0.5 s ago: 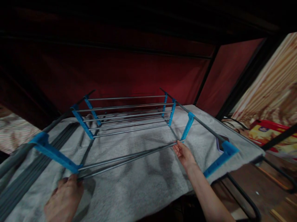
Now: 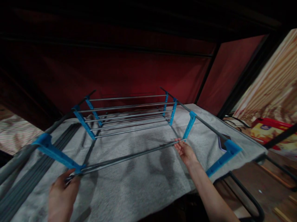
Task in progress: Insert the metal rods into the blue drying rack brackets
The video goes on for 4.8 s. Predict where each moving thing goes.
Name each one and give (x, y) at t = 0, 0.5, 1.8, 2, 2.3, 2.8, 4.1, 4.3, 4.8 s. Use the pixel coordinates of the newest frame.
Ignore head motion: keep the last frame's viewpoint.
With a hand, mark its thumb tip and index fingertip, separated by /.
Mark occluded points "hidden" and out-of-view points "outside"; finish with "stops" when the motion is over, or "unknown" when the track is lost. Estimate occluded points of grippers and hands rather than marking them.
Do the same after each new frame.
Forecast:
grey metal rod: (135, 157) (132, 156) (103, 138) (118, 139) (143, 140) (149, 155) (138, 160) (138, 159) (136, 161)
right hand: (178, 142)/(180, 141) (177, 143)/(179, 142) (152, 168)/(149, 172) (159, 157)/(156, 157) (161, 150)/(159, 149) (163, 144)/(161, 142) (172, 145)/(172, 145) stops

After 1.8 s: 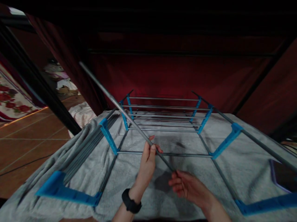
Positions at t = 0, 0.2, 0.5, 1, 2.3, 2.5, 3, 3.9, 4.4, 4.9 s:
grey metal rod: (139, 129) (151, 133) (172, 141) (176, 157) (162, 158) (162, 157) (160, 158) (161, 162) (162, 162) (164, 159)
left hand: (156, 145)/(155, 138) (153, 144)/(154, 138) (163, 158)/(164, 157) (165, 171)/(161, 167) (146, 161)/(148, 160) (144, 161)/(148, 159) (142, 160)/(146, 160) (149, 164)/(149, 163) (147, 163)/(150, 163) (145, 161)/(150, 160)
right hand: (177, 171)/(174, 174) (186, 162)/(182, 161) (188, 156)/(186, 154) (193, 150)/(189, 148) (201, 154)/(201, 154) (202, 155)/(201, 155) (199, 155)/(201, 155) (200, 161)/(204, 161) (200, 162)/(205, 161) (195, 159)/(194, 157)

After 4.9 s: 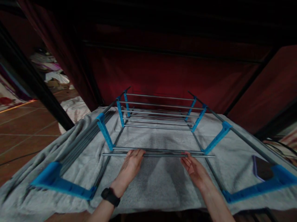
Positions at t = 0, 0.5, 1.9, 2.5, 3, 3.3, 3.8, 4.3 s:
grey metal rod: (159, 155) (165, 141) (152, 144) (156, 148) (157, 150) (159, 152) (162, 153) (163, 154)
left hand: (140, 157)/(145, 156) (138, 150)/(142, 148) (143, 142)/(143, 140) (138, 142)/(137, 147) (136, 146)/(133, 151) (131, 147)/(130, 150) (125, 150)/(125, 148) (118, 150)/(117, 149)
right hand: (188, 155)/(187, 153) (185, 155)/(181, 152) (196, 164)/(192, 157) (202, 159)/(206, 151) (200, 154)/(198, 152) (198, 156)/(198, 154) (200, 157)/(200, 155) (200, 158)/(201, 155)

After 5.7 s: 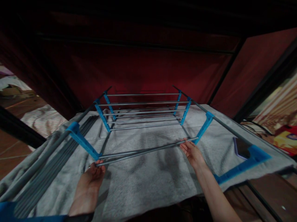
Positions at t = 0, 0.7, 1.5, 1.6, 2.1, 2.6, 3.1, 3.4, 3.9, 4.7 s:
grey metal rod: (146, 152) (147, 151) (146, 149) (148, 149) (145, 148) (148, 148) (149, 149) (149, 149) (148, 147) (145, 144)
left hand: (98, 167)/(95, 163) (100, 168)/(97, 163) (96, 158)/(96, 156) (98, 156)/(99, 156) (101, 152)/(104, 157) (128, 159)/(132, 153) (125, 159)/(131, 153) (125, 159)/(130, 154) (125, 156)/(131, 149) (80, 156)/(79, 155)
right hand: (184, 141)/(186, 141) (184, 140)/(186, 139) (184, 141)/(184, 140) (183, 141)/(183, 140) (171, 145)/(171, 145) (170, 144)/(171, 144) (170, 144)/(171, 145) (170, 145)/(172, 145) (171, 143)/(173, 145) (171, 141)/(174, 143)

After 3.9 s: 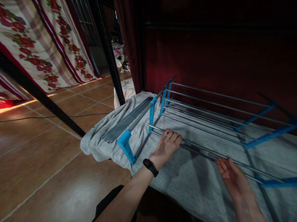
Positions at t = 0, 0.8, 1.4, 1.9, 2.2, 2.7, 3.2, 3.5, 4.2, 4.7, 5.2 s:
grey metal rod: (199, 146) (199, 142) (200, 141) (201, 141) (200, 141) (197, 141) (197, 141) (197, 141) (196, 144) (196, 142) (199, 143)
left hand: (176, 141)/(181, 138) (149, 122)/(147, 121) (152, 116)/(153, 115) (154, 116)/(152, 113) (153, 116)/(152, 113) (149, 118)/(153, 119) (152, 120)/(152, 121) (150, 118)/(152, 121) (153, 130)/(151, 125) (155, 131)/(154, 124) (155, 133)/(154, 124)
right hand: (229, 159)/(229, 162) (230, 157)/(232, 162) (231, 158)/(231, 159) (217, 157)/(211, 155) (187, 144)/(184, 139) (156, 124)/(153, 124) (152, 122)/(153, 123) (153, 122)/(153, 122) (154, 127)/(154, 130) stops

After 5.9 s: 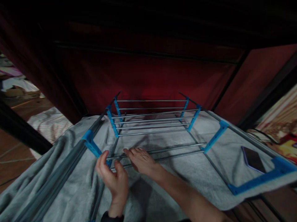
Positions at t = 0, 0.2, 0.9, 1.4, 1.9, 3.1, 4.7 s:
grey metal rod: (158, 151) (158, 150) (168, 148) (166, 149) (168, 149) (161, 152) (161, 155)
metal drying rack with blue brackets: (154, 129) (154, 129) (160, 128) (161, 128) (162, 128) (157, 131) hidden
left hand: (117, 161)/(108, 151) (132, 160)/(129, 149) (180, 155)/(184, 146) (195, 146)/(195, 146) (195, 147)/(195, 146) (122, 169)/(123, 169) unknown
right hand: (132, 160)/(124, 153) (165, 156)/(159, 149) (208, 148)/(205, 143) (209, 148)/(205, 144) (208, 147)/(204, 145) (179, 162)/(175, 160) (167, 162)/(164, 159)

